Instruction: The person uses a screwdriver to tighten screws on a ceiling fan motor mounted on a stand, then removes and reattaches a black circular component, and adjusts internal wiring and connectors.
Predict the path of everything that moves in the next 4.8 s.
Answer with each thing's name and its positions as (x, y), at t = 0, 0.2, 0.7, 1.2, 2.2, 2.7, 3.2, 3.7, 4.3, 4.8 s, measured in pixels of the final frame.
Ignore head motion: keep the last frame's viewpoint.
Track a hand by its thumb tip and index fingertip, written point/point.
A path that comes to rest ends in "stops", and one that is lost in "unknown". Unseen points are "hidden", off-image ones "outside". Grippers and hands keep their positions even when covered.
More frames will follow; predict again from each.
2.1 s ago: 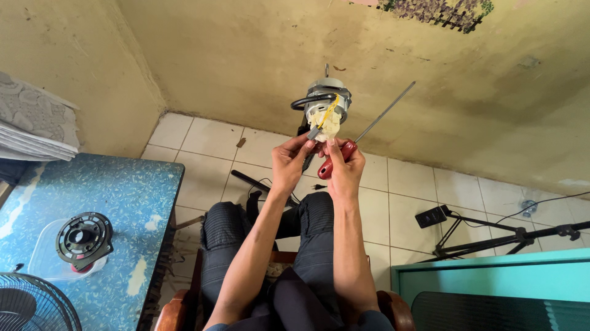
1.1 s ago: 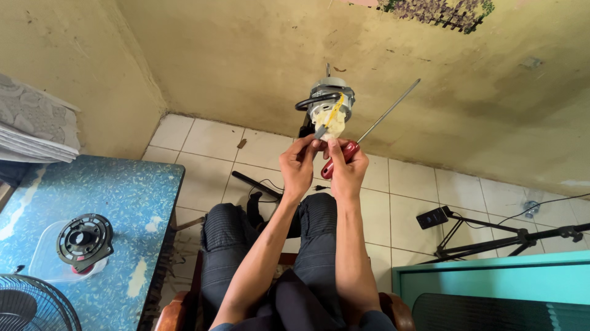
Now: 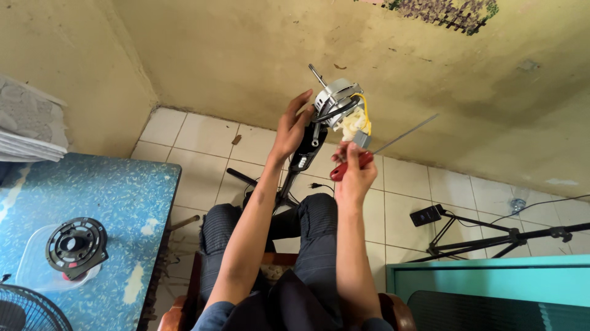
red-handled screwdriver: (367, 158) (348, 166) (329, 157) (336, 155) (347, 156) (355, 153) (351, 155) (346, 156) (342, 158) (341, 157)
silver fan motor on black stand: (339, 104) (340, 107) (339, 110) (338, 108) (344, 111) (351, 112) (349, 111) (344, 108) (340, 105) (340, 104)
left hand: (309, 108)/(311, 92) (315, 115)/(323, 104) (316, 119)/(321, 117) (313, 116)/(318, 116) (323, 144)/(325, 119) (331, 143)/(329, 116) (328, 142)/(328, 116) (317, 139)/(320, 115) (312, 146)/(314, 138) (308, 141)/(311, 128)
right hand: (352, 146)/(350, 147) (333, 156)/(331, 155) (313, 149)/(310, 148) (320, 149)/(314, 149) (332, 152)/(327, 153) (342, 150)/(336, 152) (338, 150)/(332, 153) (334, 152)/(327, 152) (328, 152)/(323, 150) (328, 152)/(322, 150)

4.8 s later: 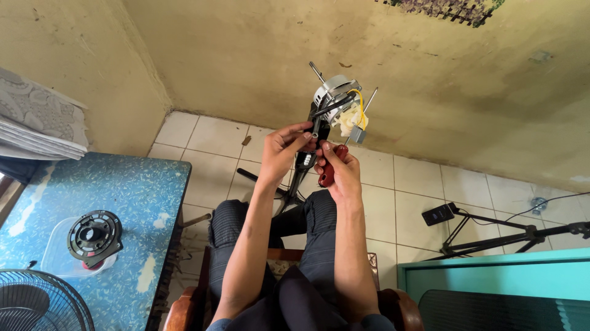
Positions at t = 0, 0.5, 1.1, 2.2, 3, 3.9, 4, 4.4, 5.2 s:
red-handled screwdriver: (341, 151) (340, 151) (341, 150) (337, 143) (319, 133) (308, 149) (321, 153) (334, 135) (333, 142)
silver fan motor on black stand: (338, 98) (338, 97) (338, 98) (327, 98) (325, 96) (323, 93) (323, 94) (318, 92) (323, 85)
left hand: (307, 136)/(310, 124) (304, 133)/(307, 124) (310, 139)/(314, 130) (306, 138)/(308, 128) (283, 121)/(288, 111) (295, 101)/(301, 87) (298, 101)/(303, 86) (296, 99)/(297, 86) (301, 87)/(305, 79)
right hand: (328, 146)/(323, 145) (327, 146)/(321, 145) (330, 144)/(324, 147) (318, 139)/(318, 130) (299, 131)/(300, 122) (288, 149)/(291, 133) (300, 149)/(302, 140) (315, 125)/(327, 112) (315, 129)/(328, 118)

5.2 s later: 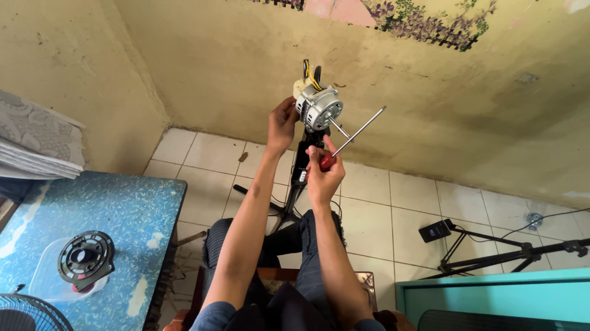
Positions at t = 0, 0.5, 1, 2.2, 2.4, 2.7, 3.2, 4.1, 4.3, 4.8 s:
red-handled screwdriver: (328, 161) (347, 159) (356, 137) (335, 148) (334, 148) (338, 146) (343, 130) (346, 151) (342, 149) (329, 138)
silver fan motor on black stand: (318, 105) (323, 105) (321, 106) (323, 101) (323, 103) (323, 104) (310, 100) (317, 111) (321, 109) (322, 88)
left hand: (297, 106)/(301, 99) (309, 110)/(313, 99) (316, 112)/(316, 112) (313, 109)/(318, 107) (314, 112)/(320, 108) (313, 112)/(321, 106) (290, 108)/(293, 99) (293, 122)/(293, 114) (296, 125)/(293, 114) (296, 112)/(296, 106)
right hand: (311, 148)/(323, 137) (331, 145)/(340, 138) (340, 126)/(340, 126) (319, 135)/(328, 127) (319, 136)/(326, 129) (322, 137)/(327, 129) (325, 125)/(323, 120) (333, 139)/(330, 139) (327, 135)/(326, 134) (312, 127)/(314, 125)

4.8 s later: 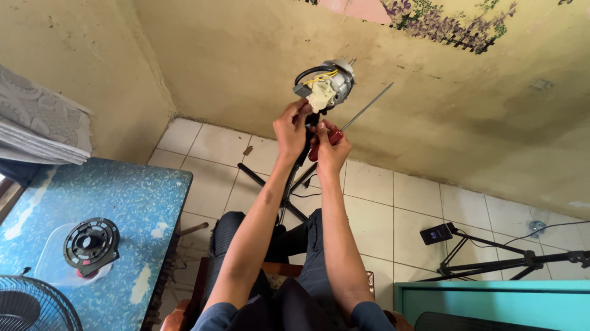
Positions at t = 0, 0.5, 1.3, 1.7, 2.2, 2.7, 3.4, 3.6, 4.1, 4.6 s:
red-handled screwdriver: (337, 135) (333, 128) (344, 124) (327, 141) (328, 148) (360, 148) (350, 144) (348, 142) (344, 146) (349, 155)
silver fan motor on black stand: (333, 84) (328, 86) (336, 88) (329, 94) (322, 105) (333, 103) stops
left hand: (306, 108)/(306, 101) (295, 98)/(297, 88) (312, 120)/(315, 112) (308, 133)/(310, 115) (314, 146)/(310, 128) (323, 148)/(315, 126) (306, 118)/(310, 109) (302, 112)/(308, 107) (305, 132)/(313, 136) (318, 141)/(318, 133)
right hand: (321, 124)/(323, 121) (317, 117)/(329, 108) (332, 116)/(328, 116) (324, 129)/(323, 124) (326, 130)/(327, 129) (344, 141)/(345, 137) (330, 137)/(330, 141) (327, 137)/(328, 139) (323, 141)/(324, 142) (334, 144)/(332, 148)

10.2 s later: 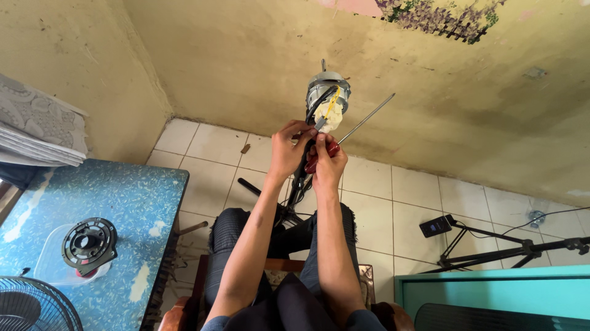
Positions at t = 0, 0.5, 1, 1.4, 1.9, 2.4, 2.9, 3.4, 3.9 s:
left hand: (312, 130)/(311, 127) (313, 130)/(313, 126) (314, 131)/(313, 125) (315, 132)/(312, 127) (318, 135)/(312, 131) (317, 133)/(311, 127) (318, 134)/(310, 122) (324, 132)/(310, 113) (321, 134)/(307, 116)
right hand: (321, 136)/(318, 134) (323, 133)/(320, 134) (323, 133)/(322, 130) (320, 138)/(319, 132) (322, 144)/(324, 132) (322, 143)/(324, 132) (322, 143)/(325, 133) (334, 146)/(331, 144) (323, 154)/(321, 154)

